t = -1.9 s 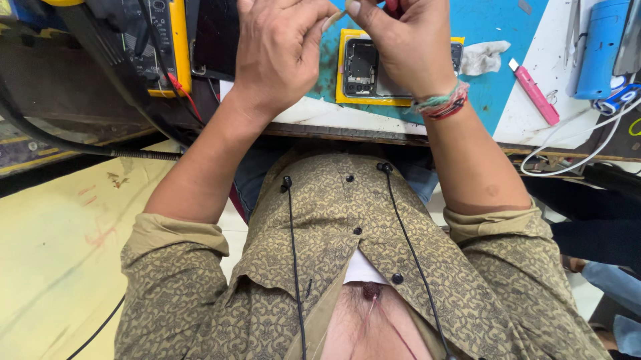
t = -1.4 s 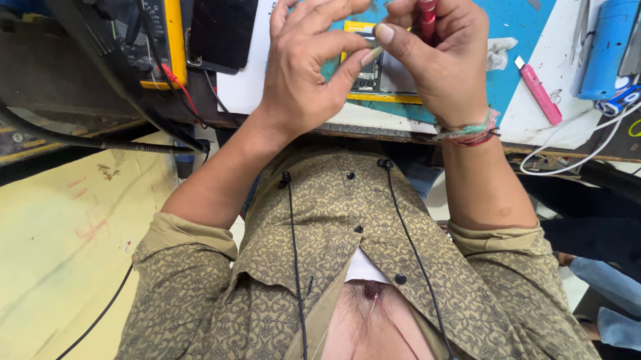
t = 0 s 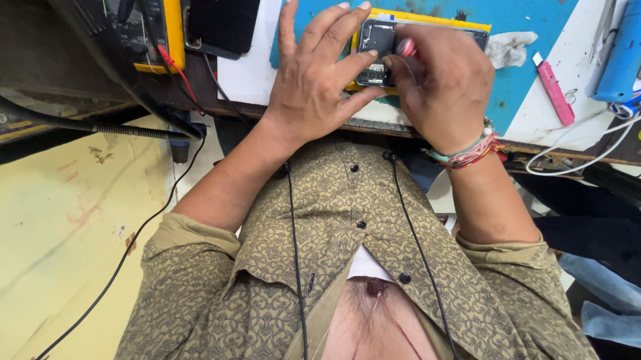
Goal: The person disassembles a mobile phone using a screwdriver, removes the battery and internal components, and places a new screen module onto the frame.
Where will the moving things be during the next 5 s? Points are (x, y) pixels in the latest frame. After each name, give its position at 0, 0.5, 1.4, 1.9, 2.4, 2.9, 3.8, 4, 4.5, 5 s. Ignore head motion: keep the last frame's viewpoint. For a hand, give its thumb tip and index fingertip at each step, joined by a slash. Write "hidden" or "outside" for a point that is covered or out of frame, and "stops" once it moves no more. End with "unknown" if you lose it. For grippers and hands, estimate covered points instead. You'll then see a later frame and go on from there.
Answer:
red precision screwdriver: (406, 48) (482, 1) outside (388, 12) (387, 42) (431, 43) (417, 47) (416, 47) (402, 51) hidden
left hand: (372, 95)/(364, 60) (335, 74)/(323, 49) (297, 50)/(260, 11) (338, 46)/(329, 31) (349, 58)/(341, 39) (375, 98)/(372, 64) (372, 94)/(371, 68) (372, 95)/(372, 69) (375, 93)/(377, 65) (380, 95)/(381, 66)
right hand: (395, 60)/(406, 39) (447, 0)/outside outside outside (387, 46)/(410, 11) (435, 44)/(465, 5) (414, 44)/(425, 19) (407, 43)/(421, 23) (405, 40)/(438, 47) (416, 43)/(441, 38)

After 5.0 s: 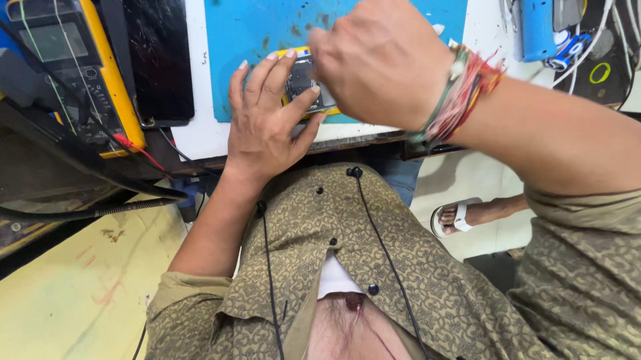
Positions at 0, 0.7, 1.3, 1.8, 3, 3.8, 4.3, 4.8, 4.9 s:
red precision screwdriver: hidden hidden (243, 37) (297, 24) (282, 40) (273, 64) (298, 77) (294, 80) (289, 82)
left hand: (320, 116)/(312, 92) (282, 119)/(263, 105) (247, 75)/(217, 48) (223, 73)/(213, 33) (254, 72)/(247, 64) (260, 81)/(255, 74) (299, 116)/(270, 58) stops
right hand: (322, 69)/(340, 59) (247, 35)/(251, 30) (259, 28)/(265, 27) (304, 24)/(315, 4) (293, 31)/(307, 18) (272, 62)/(258, 38) (300, 77)/(285, 50) (290, 82)/(277, 57) (286, 84)/(273, 66)

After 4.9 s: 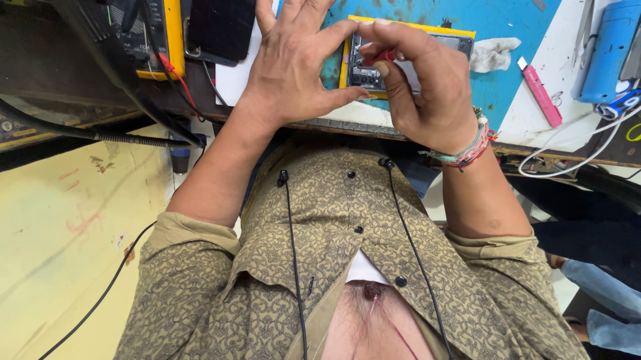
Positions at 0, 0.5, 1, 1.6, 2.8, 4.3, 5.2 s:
red precision screwdriver: (384, 56) hidden hidden hidden (407, 4) (390, 38) hidden
left hand: (356, 96)/(352, 27) (359, 96)/(352, 31) (358, 102)/(353, 41) (365, 111)/(359, 48) (339, 45)/(335, 13) (365, 112)/(351, 32) (367, 109)/(349, 39)
right hand: (375, 57)/(379, 32) (375, 66)/(401, 63) (373, 70)/(390, 69) (375, 80)/(386, 70) (419, 4)/outside (390, 41)/(395, 0) (383, 47)/(393, 37)

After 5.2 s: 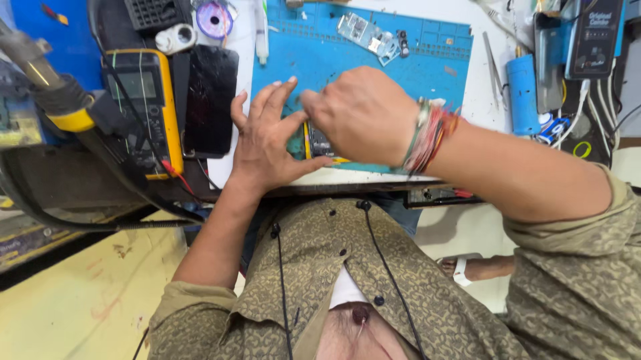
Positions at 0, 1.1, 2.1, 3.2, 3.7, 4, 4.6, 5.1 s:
red precision screwdriver: hidden hidden (322, 91) (320, 106) (319, 108) (318, 113) (313, 119) (420, 92)
left hand: (331, 165)/(306, 118) (332, 163)/(306, 107) (292, 121)/(278, 107) (290, 126)/(284, 125) (292, 127)/(285, 124) (294, 128)/(288, 124) (295, 130)/(289, 125) (332, 166)/(310, 100)
right hand: (324, 119)/(329, 112) (317, 130)/(328, 115) (327, 92)/(338, 69) (322, 110)/(331, 88) (321, 113)/(327, 91) (318, 116)/(322, 95) (312, 122)/(317, 99) (419, 95)/(442, 70)

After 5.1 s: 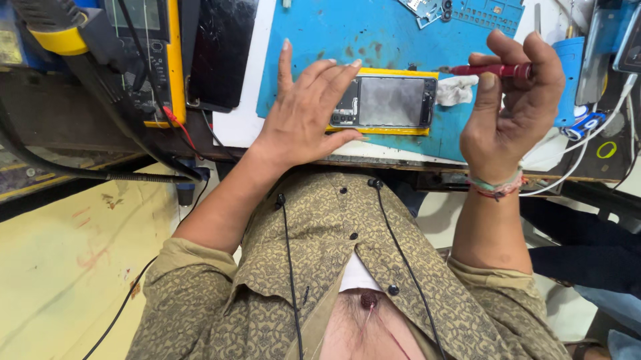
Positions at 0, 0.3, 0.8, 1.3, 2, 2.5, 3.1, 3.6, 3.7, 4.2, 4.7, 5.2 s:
red precision screwdriver: (486, 71) (477, 80) (470, 78) (461, 79) (459, 77) (448, 81) (443, 81) (307, 66) (298, 68) (328, 54) (388, 73) (393, 88)
left hand: (362, 140)/(353, 62) (355, 136)/(345, 62) (354, 136)/(346, 63) (356, 137)/(352, 88) (360, 139)/(355, 92) (357, 138)/(354, 92) (357, 140)/(354, 89) (267, 104)/(256, 70) (269, 104)/(260, 71) (293, 102)/(280, 76) (339, 88)/(334, 77) (357, 88)/(351, 83)
right hand: (482, 74)/(522, 47) (474, 82)/(510, 50) (463, 79)/(495, 53) (448, 83)/(472, 76) (457, 75)/(488, 80) (460, 82)/(487, 88) (447, 71)/(479, 81) (309, 68)/(315, 36) (305, 69)/(308, 40) (333, 53)/(343, 26) (389, 79)/(412, 55) (393, 93)/(408, 75)

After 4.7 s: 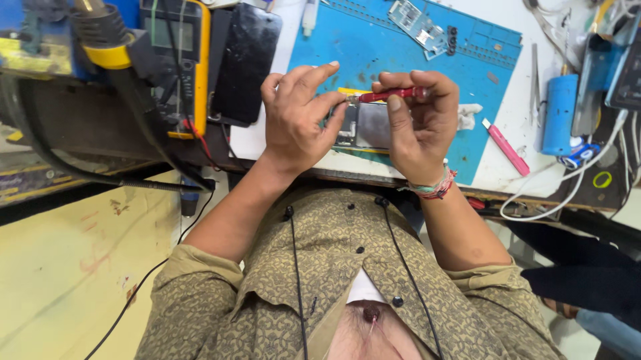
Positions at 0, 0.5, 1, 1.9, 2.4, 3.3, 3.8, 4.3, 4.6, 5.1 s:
red precision screwdriver: (391, 95) (396, 109) (399, 111) (466, 150) (455, 149) (462, 151) (459, 153) (451, 156) stops
opened mobile phone: (379, 126) (379, 126) (379, 126) (396, 122) (393, 121) (384, 122) stops
left hand: (345, 107)/(341, 98) (361, 107)/(356, 103) (363, 114)/(358, 107) (397, 155)/(396, 135) (395, 153)/(396, 134) (408, 157)/(408, 140) (406, 155)/(403, 147) (404, 155)/(398, 149) (405, 162)/(405, 139) (399, 163)/(405, 136)
right hand: (392, 100)/(413, 79) (396, 113)/(409, 97) (400, 113)/(418, 97) (469, 152)/(492, 127) (454, 151)/(473, 128) (471, 154)/(499, 136) (465, 157)/(494, 141) (450, 163)/(481, 147) (455, 163)/(483, 142) (453, 156)/(469, 135)

